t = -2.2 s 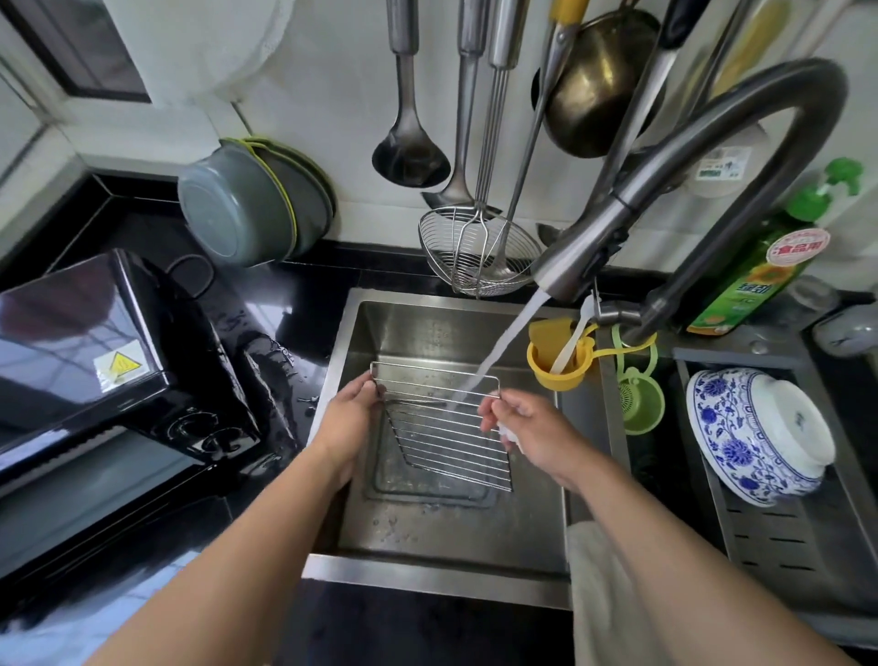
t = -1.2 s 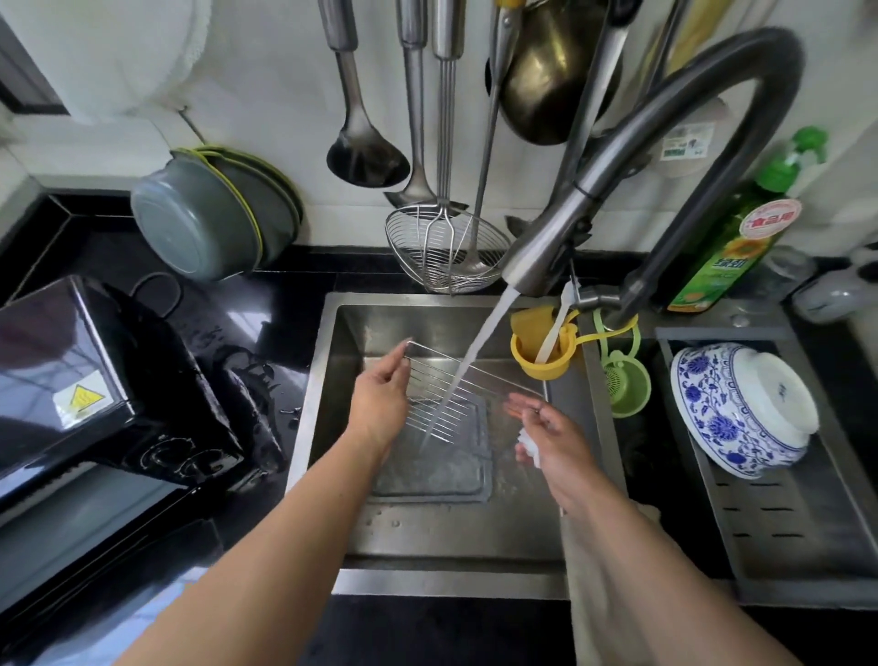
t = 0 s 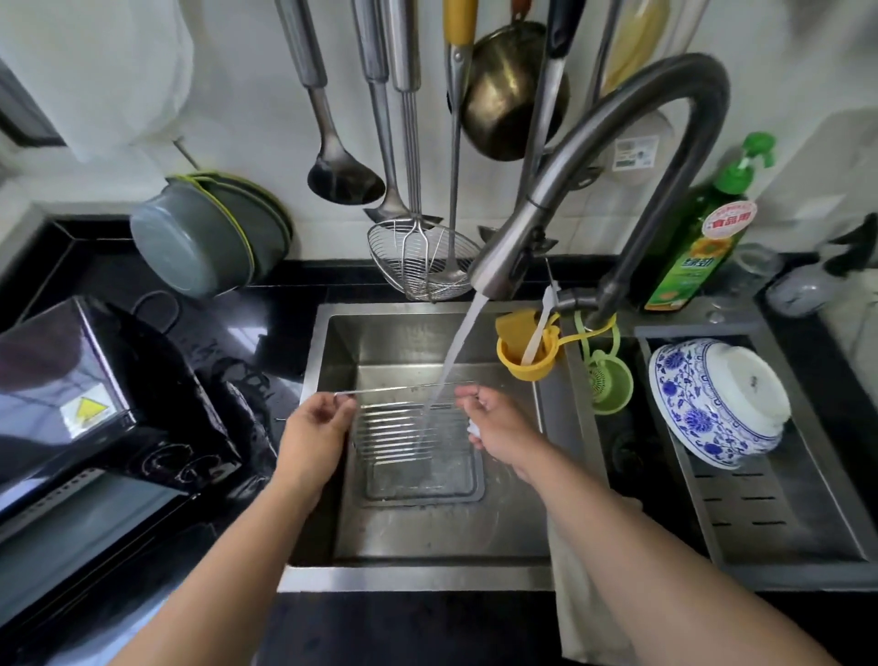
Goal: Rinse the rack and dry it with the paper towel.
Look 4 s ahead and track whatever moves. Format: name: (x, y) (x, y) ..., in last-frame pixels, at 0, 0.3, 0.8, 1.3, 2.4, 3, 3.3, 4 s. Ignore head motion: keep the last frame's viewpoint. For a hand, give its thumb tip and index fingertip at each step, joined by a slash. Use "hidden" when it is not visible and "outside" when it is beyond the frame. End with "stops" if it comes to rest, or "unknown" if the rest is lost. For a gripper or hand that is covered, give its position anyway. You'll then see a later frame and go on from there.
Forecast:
metal wire oven rack: (401, 423) (402, 445) (389, 475) (347, 489) (344, 495) (356, 487) (310, 525) (260, 522)
white paper towel: (473, 430) (485, 427) (503, 422) (460, 420) (487, 456) (506, 352) (490, 347) (406, 321)
left hand: (352, 402)/(357, 409) (350, 434)/(361, 448) (346, 500)/(349, 496) (314, 529)/(310, 514) (332, 547)/(316, 542) (350, 583)/(345, 495) (309, 625)/(313, 529) (253, 621)/(257, 520)
right hand: (465, 398)/(451, 390) (546, 351)/(525, 340) (501, 399)/(498, 408) (448, 415)/(435, 416) (487, 452)/(487, 450) (502, 362)/(495, 361) (450, 368)/(461, 417) (378, 236)/(389, 300)

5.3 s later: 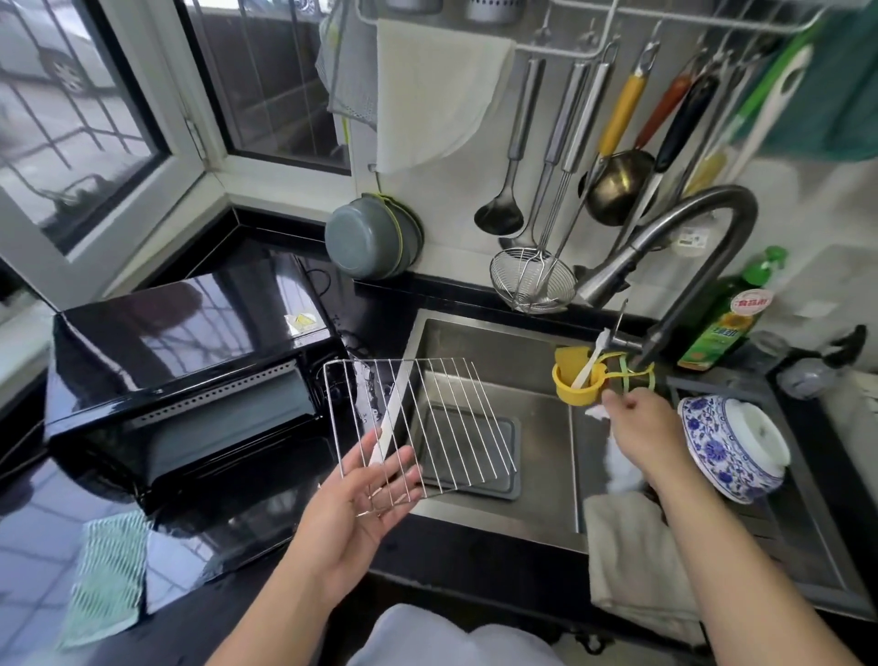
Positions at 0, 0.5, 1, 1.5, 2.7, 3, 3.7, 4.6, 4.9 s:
metal wire oven rack: (416, 428) (445, 420) (406, 399) (412, 384) (490, 481) (500, 478) (468, 469) (502, 470) (477, 408)
white paper towel: (619, 457) (452, 337) (558, 409) (473, 423) (447, 428) (529, 417) (528, 388) (484, 352) (446, 423)
left hand: (385, 472)/(383, 432) (394, 472)/(403, 421) (358, 451)/(359, 401) (370, 431)/(365, 382) (459, 379)/(471, 349) (416, 391)/(427, 376) (416, 378)/(419, 368) (443, 383)/(472, 390) (388, 364)/(411, 364)
right hand: (622, 380)/(613, 405) (486, 345)/(471, 317) (589, 391)/(570, 396) (504, 451)/(482, 424) (527, 354)/(430, 391) (626, 359)/(522, 379) (570, 323)/(511, 358) (471, 390)/(460, 373) (492, 458)/(473, 434)

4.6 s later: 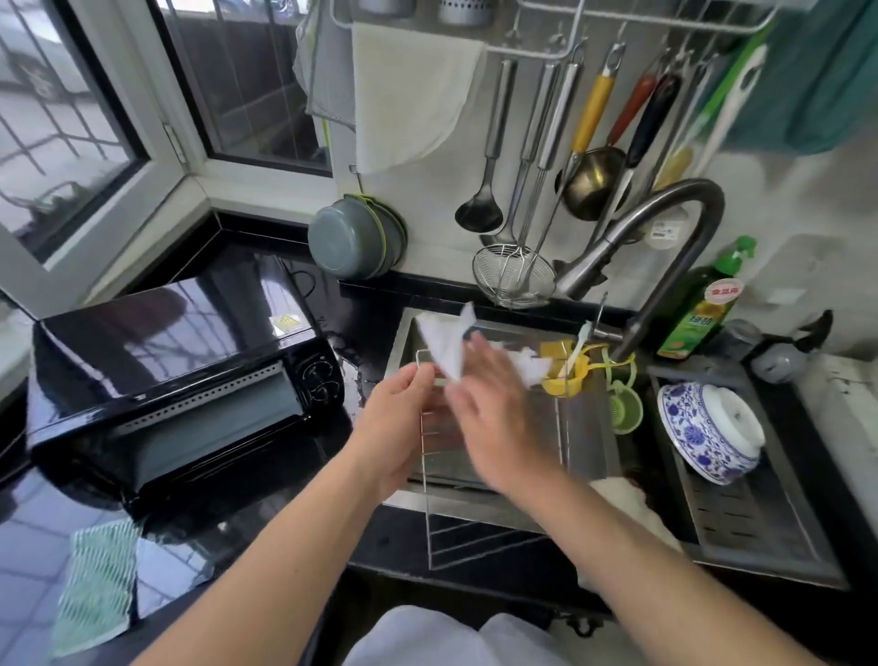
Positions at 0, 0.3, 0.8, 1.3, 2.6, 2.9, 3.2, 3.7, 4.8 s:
metal wire oven rack: (487, 460) (462, 401) (452, 401) (460, 420) (425, 367) (413, 359) (416, 396) (458, 383) (549, 464)
white paper towel: (466, 346) (432, 417) (519, 350) (518, 383) (414, 470) (446, 491) (567, 370) (475, 372) (606, 463)
left hand: (428, 377)/(457, 383) (374, 361)/(397, 360) (344, 377)/(369, 369) (343, 382)/(375, 378) (315, 361)/(334, 351) (313, 372)/(319, 362) (314, 387)/(323, 378) (363, 374)/(374, 372) (562, 523)/(587, 515)
right hand: (455, 383)/(444, 367) (478, 449)/(459, 426) (566, 360)/(568, 371) (545, 334)/(526, 354) (499, 421)/(407, 444) (519, 405)/(451, 436) (626, 342)/(575, 347) (436, 443)/(447, 378) (646, 363)/(597, 412)

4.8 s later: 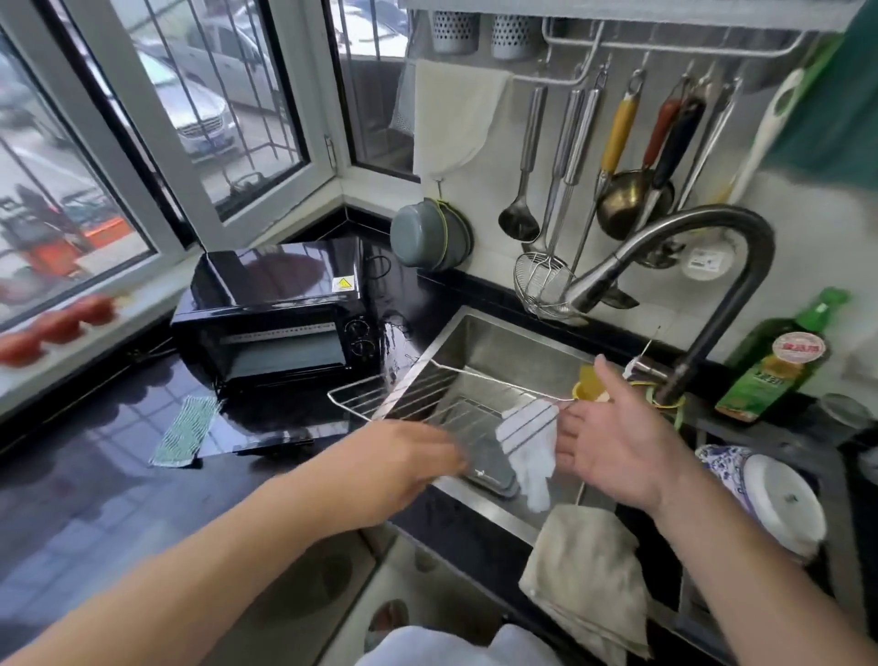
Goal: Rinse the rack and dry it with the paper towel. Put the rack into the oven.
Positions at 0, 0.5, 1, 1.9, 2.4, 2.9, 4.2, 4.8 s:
metal wire oven rack: (460, 419) (484, 454) (443, 475) (266, 401) (266, 373) (270, 379) (270, 331) (270, 331)
white paper towel: (530, 448) (568, 457) (516, 348) (339, 465) (304, 430) (303, 426) (380, 418) (568, 453)
left hand: (441, 459)/(466, 462) (360, 448)/(347, 430) (336, 490)/(364, 475) (161, 428)/(192, 418) (180, 385)/(202, 380) (188, 394)/(209, 385) (251, 357)/(256, 349) (451, 420)/(451, 425)
right hand: (589, 364)/(541, 403) (592, 402)/(566, 410) (525, 365)/(535, 322) (366, 437)/(350, 440) (322, 393)/(313, 398) (330, 397)/(314, 396) (389, 408)/(392, 400) (574, 450)/(577, 442)

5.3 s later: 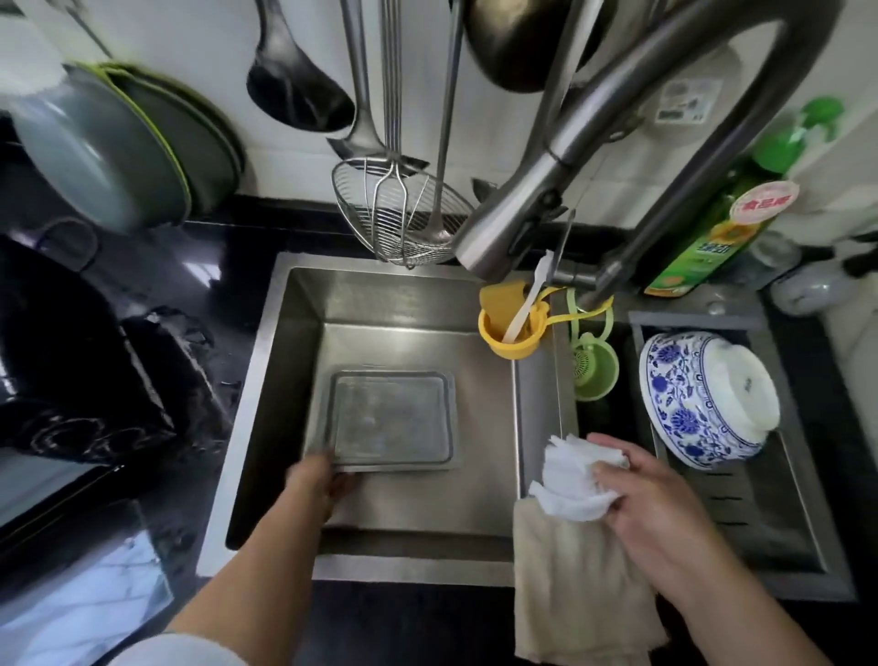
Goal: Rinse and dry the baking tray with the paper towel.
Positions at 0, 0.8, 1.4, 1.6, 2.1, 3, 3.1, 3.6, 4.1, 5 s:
white paper towel: (578, 478) (561, 489) (473, 580) (476, 596) (575, 459) (321, 401) (323, 429) (342, 526) (426, 584) (494, 493)
gray metal baking tray: (391, 419) (440, 442) (429, 486) (425, 478) (350, 475) (407, 520) (432, 483) (328, 448) (384, 434) (432, 493)
left hand: (335, 457)/(333, 458) (345, 494)/(394, 473) (325, 489)/(358, 474) (354, 492)/(365, 475) (273, 494)/(290, 473) (349, 484)/(374, 462) (378, 492)/(387, 442) (162, 453)/(232, 417) (216, 526)/(263, 488) (269, 519)/(320, 493)
right hand: (592, 472)/(582, 440) (586, 439)/(561, 452) (482, 527)/(445, 548) (473, 542)/(450, 554) (601, 431)/(579, 448) (351, 452)/(326, 389) (338, 488)/(311, 400) (399, 611)/(353, 524) (476, 657)/(454, 601) (445, 566)/(442, 437)

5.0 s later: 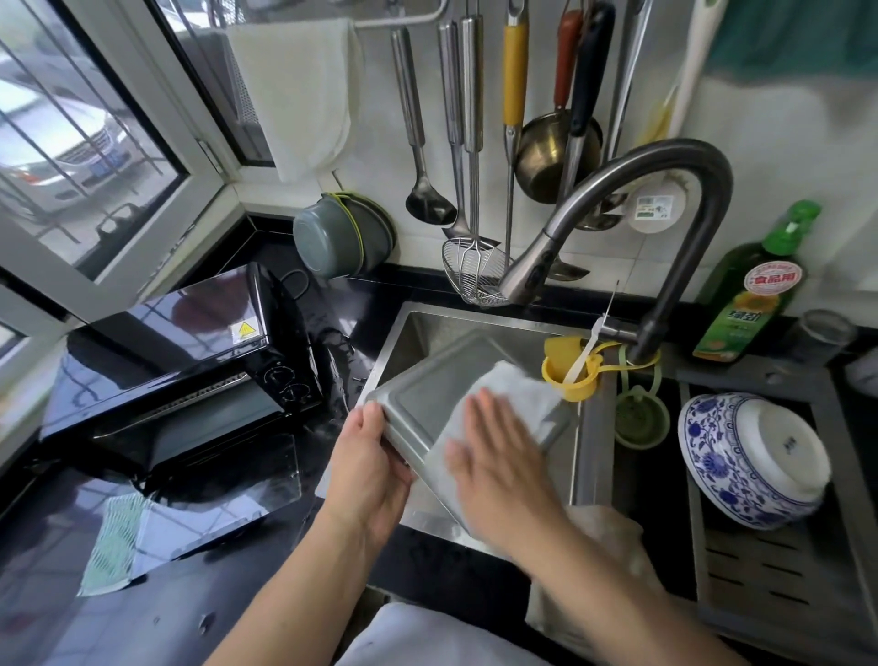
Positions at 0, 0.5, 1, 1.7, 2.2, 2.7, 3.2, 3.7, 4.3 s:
white paper towel: (497, 416) (507, 372) (436, 382) (511, 391) (514, 356) (533, 414) (521, 368) (379, 402) (488, 380)
gray metal baking tray: (464, 419) (487, 474) (468, 408) (413, 420) (462, 459) (427, 417) (439, 391) (466, 405) (467, 476)
left hand: (376, 405)/(403, 404) (434, 415)/(454, 436) (423, 428)/(441, 421) (344, 426)/(356, 409) (368, 423)/(388, 416) (346, 436)/(359, 422) (359, 423)/(382, 404) (344, 402)/(402, 401) (381, 412)/(420, 413)
right hand: (458, 437)/(474, 386) (492, 354)/(503, 344) (416, 388)/(456, 348) (486, 415)/(485, 385) (479, 354)/(482, 331) (533, 389)/(522, 373) (483, 399)/(500, 372) (377, 482)/(362, 424) (489, 350)/(483, 356)

